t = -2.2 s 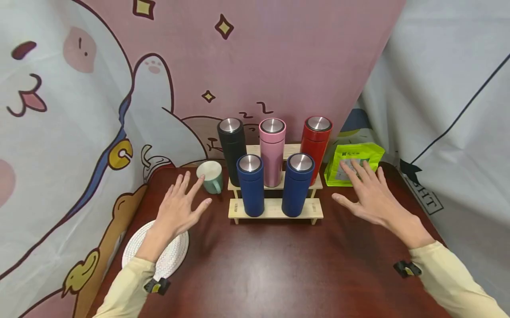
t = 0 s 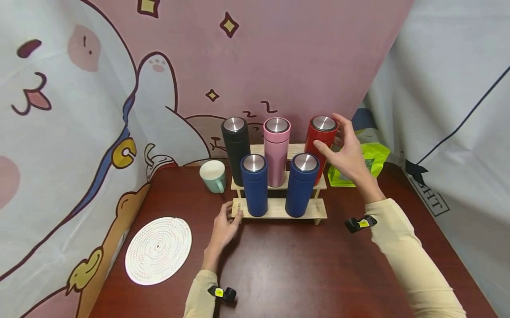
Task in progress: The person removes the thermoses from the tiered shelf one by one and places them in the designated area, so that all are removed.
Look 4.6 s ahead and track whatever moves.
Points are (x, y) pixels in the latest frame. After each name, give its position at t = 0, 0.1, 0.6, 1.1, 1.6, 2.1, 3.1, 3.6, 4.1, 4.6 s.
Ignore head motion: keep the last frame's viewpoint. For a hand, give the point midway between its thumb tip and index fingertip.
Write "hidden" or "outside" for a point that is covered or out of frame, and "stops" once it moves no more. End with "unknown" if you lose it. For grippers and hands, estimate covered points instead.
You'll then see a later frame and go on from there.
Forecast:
red thermos: (320, 144) (320, 144) (329, 146) (354, 152) (379, 162) (394, 172) (420, 185) (422, 188) (422, 189) (427, 190)
right hand: (330, 129) (329, 129) (343, 126) (371, 129) (402, 139) (420, 152) (450, 165) (452, 169) (457, 164) (453, 135)

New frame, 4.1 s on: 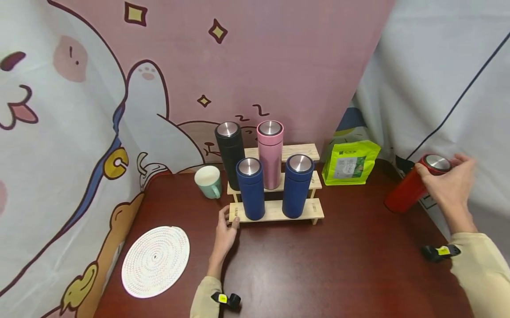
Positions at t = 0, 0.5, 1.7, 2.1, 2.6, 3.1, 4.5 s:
red thermos: (414, 184) (424, 191) stops
pink thermos: (270, 154) (270, 154) (270, 154) (270, 154) (270, 154) (269, 155) (302, 135)
right hand: (446, 157) (441, 130) (348, 100) (314, 101) (278, 112) (272, 127) (312, 111)

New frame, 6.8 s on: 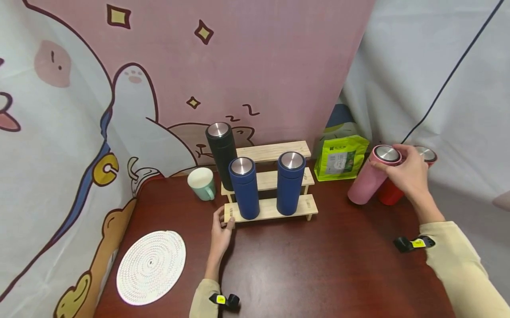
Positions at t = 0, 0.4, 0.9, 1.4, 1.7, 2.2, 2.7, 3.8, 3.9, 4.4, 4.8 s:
pink thermos: (372, 175) (374, 176) (377, 175) (391, 182) stops
right hand: (391, 153) (392, 157) (396, 157) (397, 140) (382, 126) (346, 114) (314, 113) (248, 124) (243, 127) (227, 133) (229, 135)

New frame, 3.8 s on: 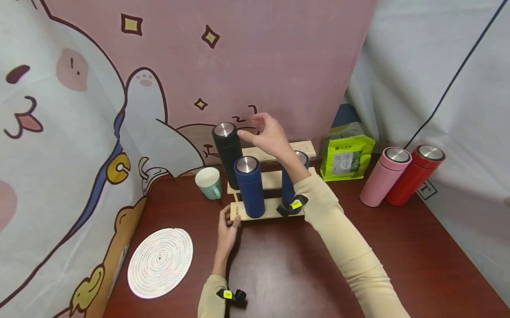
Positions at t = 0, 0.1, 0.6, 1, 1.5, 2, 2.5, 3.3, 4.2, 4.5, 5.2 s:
black thermos: (229, 154) (229, 154) (229, 155) (230, 155) (237, 148) (255, 146) (273, 150) (303, 141) (346, 147) (350, 156) (352, 175)
right hand: (252, 124) (247, 127) (232, 133) (234, 134) (241, 130) (258, 125) (277, 126) (311, 119) (361, 122) (366, 135) (368, 156)

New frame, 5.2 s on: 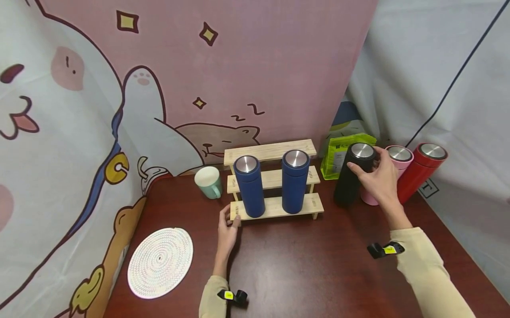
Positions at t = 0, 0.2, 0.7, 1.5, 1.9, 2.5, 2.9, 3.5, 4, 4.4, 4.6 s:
blue thermos: (294, 182) (294, 182) (294, 182) (294, 182) (294, 182) (294, 182) (293, 181) (293, 182) (304, 185) (321, 191) (331, 193)
right hand: (369, 155) (368, 159) (371, 161) (368, 144) (348, 147) (313, 161) (303, 165) (301, 170) (312, 172) (331, 177) (343, 179)

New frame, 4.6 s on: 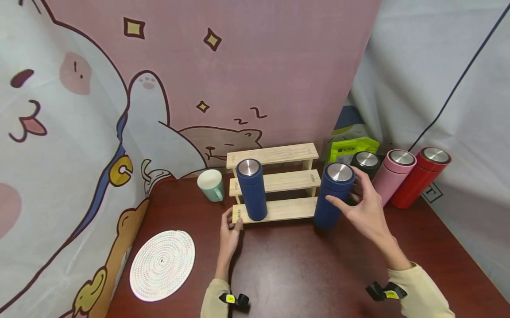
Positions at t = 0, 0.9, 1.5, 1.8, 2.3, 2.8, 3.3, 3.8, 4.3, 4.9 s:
blue thermos: (332, 196) (379, 198) (418, 200) (435, 202) (441, 206) (434, 207) (434, 212) stops
right hand: (345, 182) (398, 186) (445, 188) (467, 190) (474, 194) (465, 195) (478, 173) (449, 154) (396, 145) (335, 153)

